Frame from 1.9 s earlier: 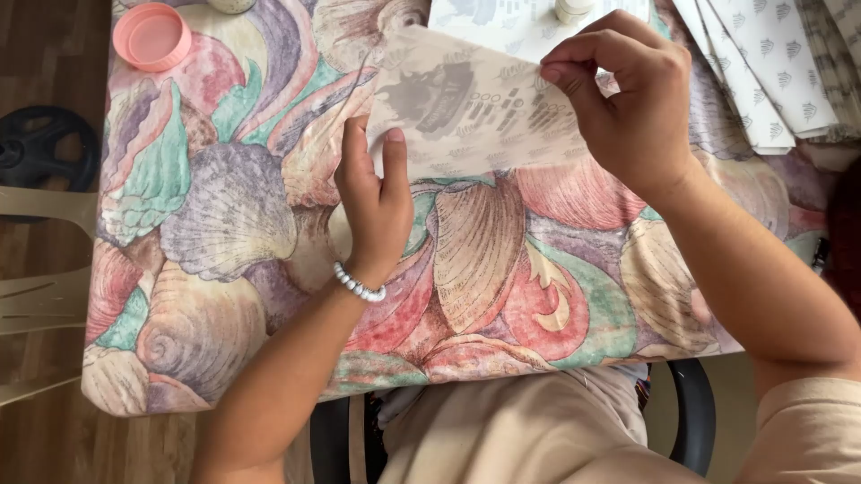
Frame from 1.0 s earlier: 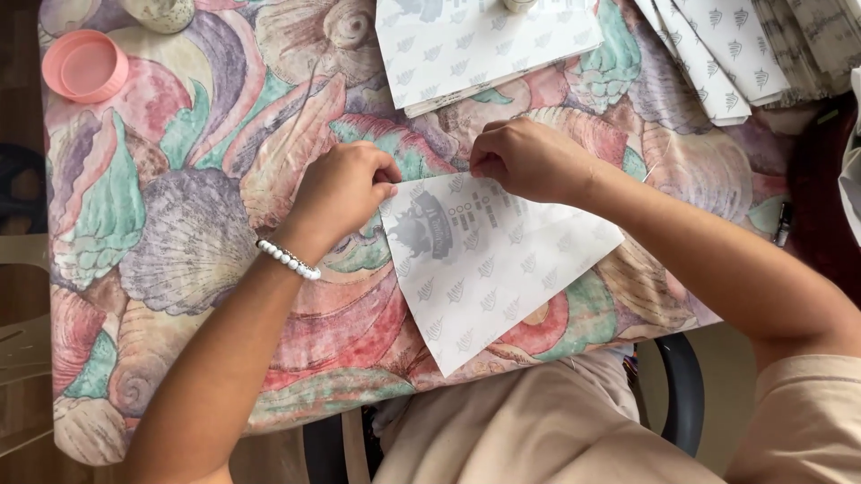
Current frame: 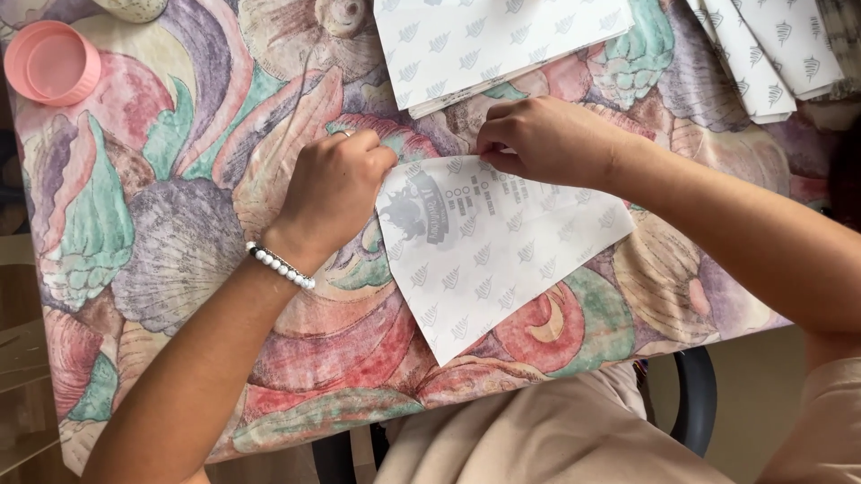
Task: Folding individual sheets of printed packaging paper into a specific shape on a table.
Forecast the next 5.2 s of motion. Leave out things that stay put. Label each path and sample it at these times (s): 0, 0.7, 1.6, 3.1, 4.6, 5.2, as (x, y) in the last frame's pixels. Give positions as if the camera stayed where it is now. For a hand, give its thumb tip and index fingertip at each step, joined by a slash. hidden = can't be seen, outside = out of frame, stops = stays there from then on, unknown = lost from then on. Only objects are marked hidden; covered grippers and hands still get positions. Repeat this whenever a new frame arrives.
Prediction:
left hand: (377, 162)/(377, 177) (390, 171)/(399, 172) (417, 200)/(446, 168) (422, 216)/(460, 164) (467, 199)/(493, 165) (472, 196)/(509, 160)
right hand: (487, 158)/(496, 159) (494, 162)/(488, 165) (493, 173)/(473, 171) (592, 156)/(521, 150) (584, 157)/(587, 163) (582, 168)/(573, 163)

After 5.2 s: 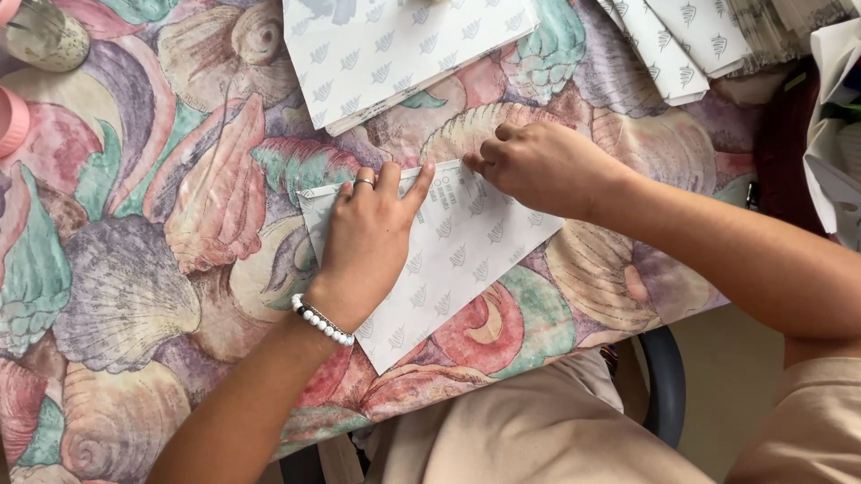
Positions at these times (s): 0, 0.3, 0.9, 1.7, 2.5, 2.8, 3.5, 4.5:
leaf-printed white paper sheet: (428, 249) (427, 247) (428, 244) (425, 249) (429, 250) (428, 243) (450, 251) (474, 234)
left hand: (396, 208)/(427, 170) (398, 209)/(432, 173) (397, 218)/(431, 163) (339, 223)/(355, 182) (346, 225)/(364, 180) (340, 225)/(368, 177) (463, 184)/(445, 173) (226, 285)/(305, 187)
right hand: (498, 170)/(490, 166) (496, 169)/(495, 168) (532, 152)/(506, 124) (387, 198)/(371, 186) (411, 198)/(398, 191) (572, 160)/(541, 152) (626, 193)/(632, 152) (545, 204)/(448, 117)

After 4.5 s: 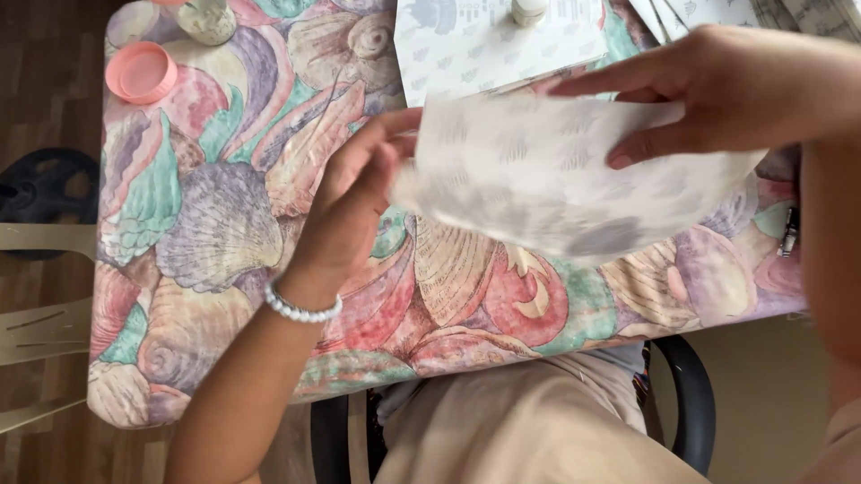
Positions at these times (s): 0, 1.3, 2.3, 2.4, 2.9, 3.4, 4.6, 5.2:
leaf-printed white paper sheet: (565, 175) (556, 189) (546, 189) (547, 187) (544, 190) (546, 194) (538, 196) (548, 197)
left hand: (391, 157)/(431, 123) (452, 244)/(459, 230) (447, 243)/(459, 240) (447, 243)/(457, 242) (450, 252)/(459, 242) (447, 242)/(467, 223) (448, 238)/(473, 231) (465, 244)/(475, 237)
right hand: (622, 166)/(549, 89) (499, 267)/(484, 253) (506, 233)/(508, 236) (512, 227)/(512, 227) (520, 225)/(522, 231) (543, 235)/(531, 226) (587, 228)/(575, 222) (574, 231)/(579, 237)

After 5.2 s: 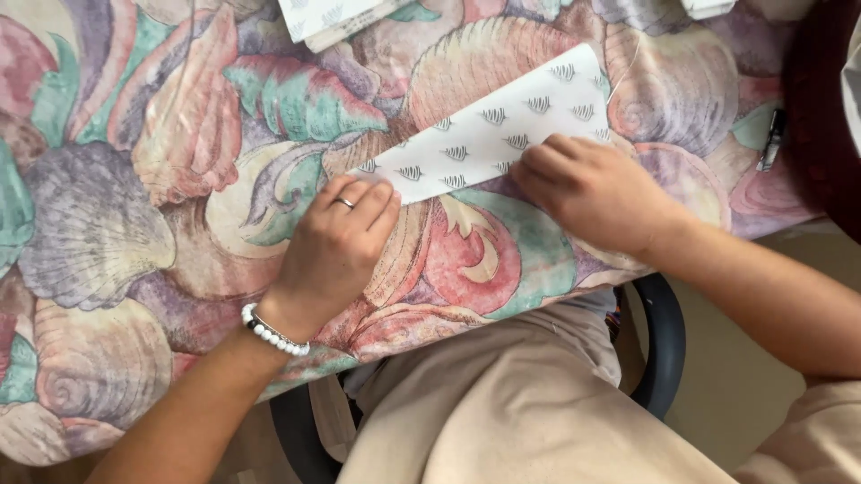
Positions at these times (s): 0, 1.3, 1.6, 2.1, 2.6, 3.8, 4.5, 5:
left hand: (391, 209)/(403, 198) (365, 217)/(410, 195) (341, 223)/(412, 183) (363, 222)/(402, 170) (356, 213)/(409, 172) (382, 222)/(413, 174) (385, 227)/(436, 172) (394, 203)/(437, 185)
right hand: (519, 176)/(527, 182) (543, 167)/(529, 165) (546, 166)/(529, 162) (544, 170)/(527, 164) (476, 188)/(461, 182) (427, 187)/(404, 138) (556, 86)/(557, 66) (543, 177)/(522, 171)

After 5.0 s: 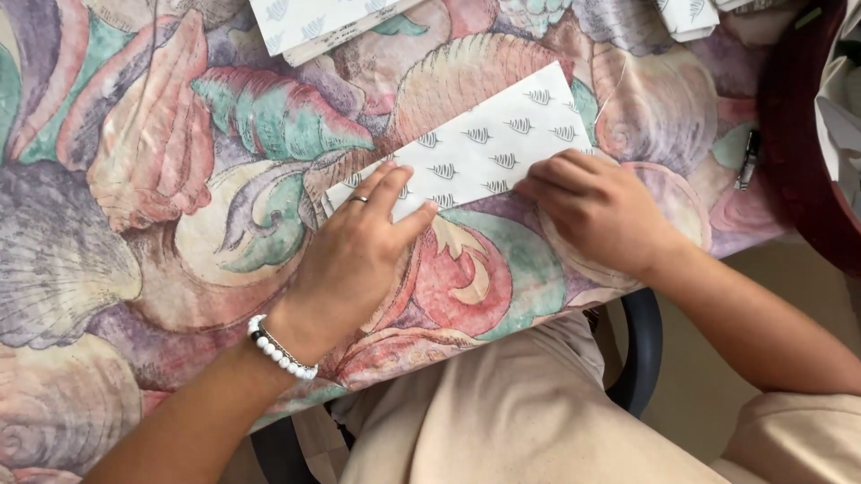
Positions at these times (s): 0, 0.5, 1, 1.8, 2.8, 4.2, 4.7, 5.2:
leaf-printed white paper sheet: (468, 151) (482, 158) (477, 158) (436, 161) (475, 165) (512, 171) outside outside
left hand: (385, 225)/(429, 206) (372, 223)/(423, 206) (385, 204)/(443, 154) (413, 213)/(435, 156) (410, 216)/(460, 168) (393, 179)/(378, 173) (494, 61)/(470, 69) (294, 4)/outside
right hand: (535, 196)/(514, 189) (538, 189)/(529, 176) (548, 195)/(501, 190) (473, 155)/(433, 132) (539, 180)/(520, 183) (613, 129)/(618, 74) outside outside

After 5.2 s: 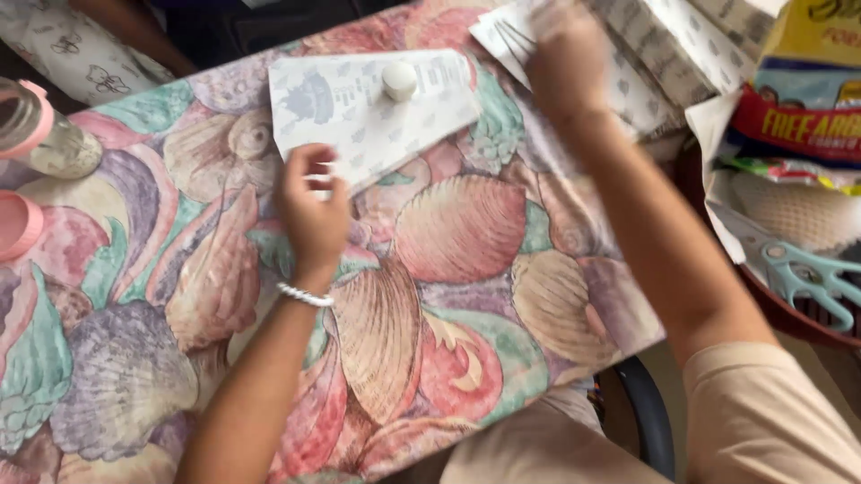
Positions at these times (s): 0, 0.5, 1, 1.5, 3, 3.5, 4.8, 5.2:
leaf-printed white paper sheet: (545, 47) (607, 71) stops
leaf-printed white paper sheet: (370, 108) (347, 104) (338, 122) (343, 122) (344, 130) (324, 170) (313, 248) (323, 250)
small white bottle: (398, 81) (398, 81) (398, 81) (398, 81) (398, 81) (370, 126) (391, 102) (391, 102)
left hand: (329, 180)/(332, 154) (289, 175)/(273, 149) (334, 179)/(343, 191) (357, 167)/(320, 154) (279, 148)/(265, 167) (245, 142)/(270, 149) (210, 253)/(171, 206) (225, 260)/(220, 262)
right hand: (554, 53)/(542, 39) (364, 166)/(370, 167) (353, 138)/(339, 96) (357, 139)/(350, 96) (353, 158)/(338, 101) (324, 211)/(304, 165) (434, 244)/(406, 180) (430, 207)/(428, 150)

